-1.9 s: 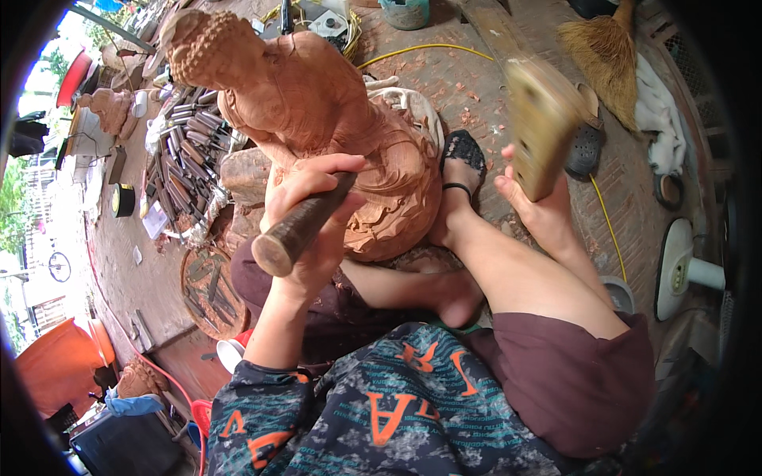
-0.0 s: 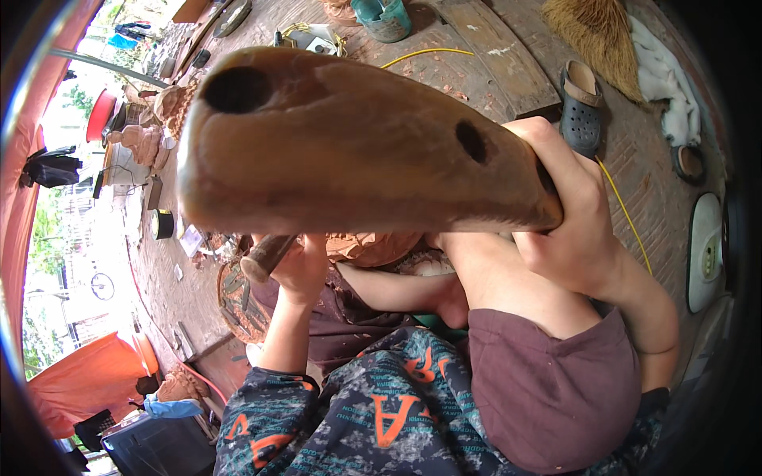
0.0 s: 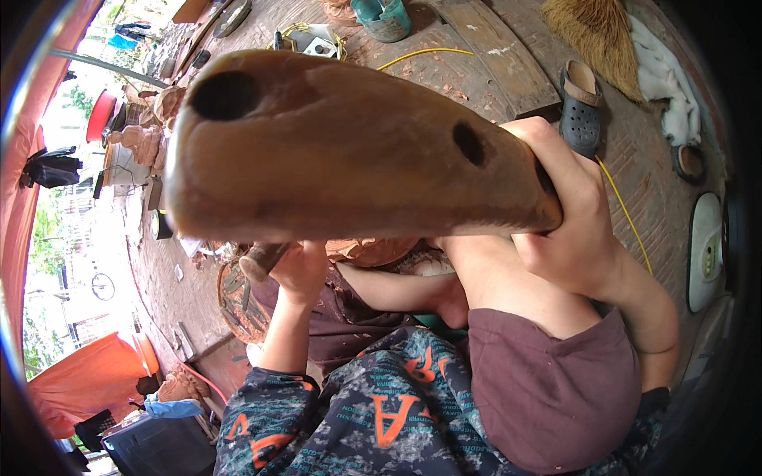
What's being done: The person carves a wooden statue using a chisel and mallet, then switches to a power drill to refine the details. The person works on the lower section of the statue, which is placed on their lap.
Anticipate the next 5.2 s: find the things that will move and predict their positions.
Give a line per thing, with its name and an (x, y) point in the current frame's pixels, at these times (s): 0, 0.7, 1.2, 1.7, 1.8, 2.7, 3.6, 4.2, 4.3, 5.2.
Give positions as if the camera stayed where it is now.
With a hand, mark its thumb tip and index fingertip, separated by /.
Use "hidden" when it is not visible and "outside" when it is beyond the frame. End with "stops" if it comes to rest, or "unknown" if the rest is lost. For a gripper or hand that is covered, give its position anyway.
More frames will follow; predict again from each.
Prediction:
wooden mallet with holes: (369, 152) (385, 232) (453, 118) (454, 130) (453, 129) (411, 137) (470, 137) (524, 155) (510, 164) (471, 172)
wooden-handled chisel: (264, 258) (275, 248) (284, 240) (288, 235) (291, 234) (286, 219) (350, 186) (408, 270) (399, 261) (370, 246)
left hand: (309, 216)/(283, 203) (354, 214)/(339, 177) (327, 209)/(291, 208) (329, 206)/(296, 203) (332, 206)/(299, 203) (330, 198)/(303, 173) (363, 190)/(356, 164) (452, 283)/(461, 246) (442, 269)/(445, 228) (407, 236)/(416, 201)
right hand: (515, 190)/(495, 140) (485, 185)/(484, 135) (503, 174)/(492, 135) (501, 187)/(495, 147) (504, 189)/(497, 149) (487, 197)/(488, 142) (524, 168)/(535, 120) (514, 223)/(522, 199) (505, 226)/(513, 201) (486, 214)/(497, 184)

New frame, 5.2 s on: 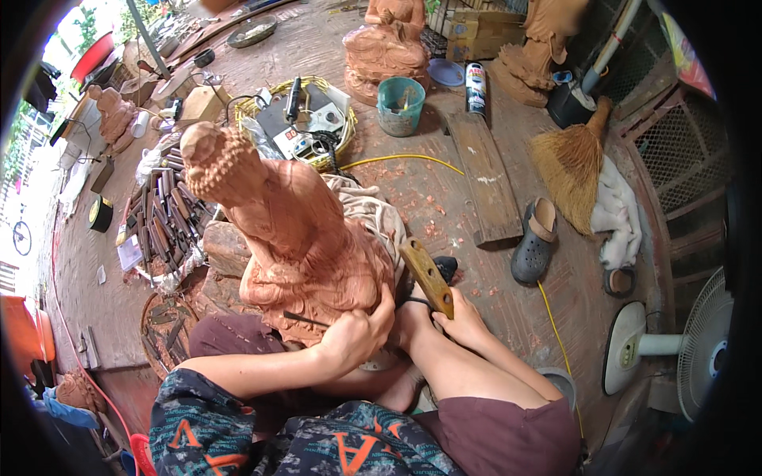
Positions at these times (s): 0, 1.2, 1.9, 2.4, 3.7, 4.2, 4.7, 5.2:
wooden mallet with holes: (427, 277) hidden hidden hidden (414, 268) stops
black handheld rotary drill: (294, 99) (306, 92) (173, 143) (153, 152) (406, 332) (407, 313) (404, 310) (401, 312)
left hand: (370, 327)/(384, 299) (200, 209)/(184, 192) (217, 142)/(203, 131) (208, 143)/(191, 134) (470, 350)/(470, 337) (460, 330)/(451, 322) stops
right hand: (433, 315)/(447, 291) (315, 100)/(336, 103) (331, 150)/(329, 131) (326, 172)/(313, 152) (381, 332)/(398, 298) (377, 314)/(398, 286) (375, 313)/(395, 284) (371, 315)/(391, 283)

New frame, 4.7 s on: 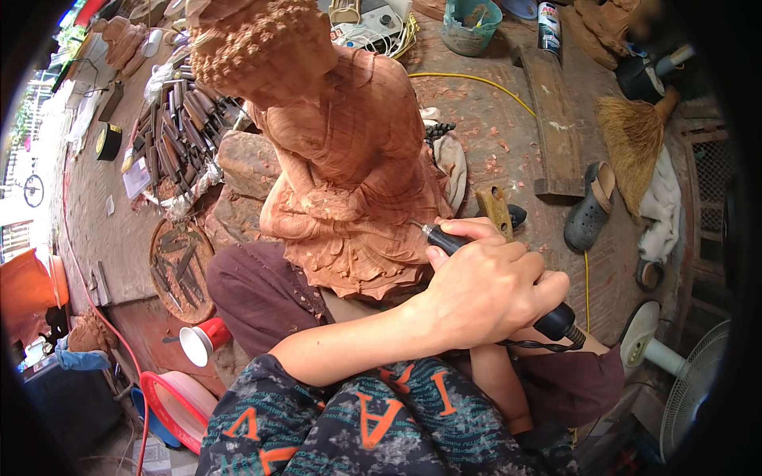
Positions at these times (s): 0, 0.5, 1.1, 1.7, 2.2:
left hand: (534, 300)/(527, 288) (533, 302)/(525, 289) (522, 311)/(518, 297) (515, 319)/(512, 304) (520, 321)/(514, 305)
right hand: (432, 259)/(460, 226) (427, 261)/(456, 225) (421, 273)/(441, 230) (432, 268)/(440, 233) (422, 283)/(440, 234)

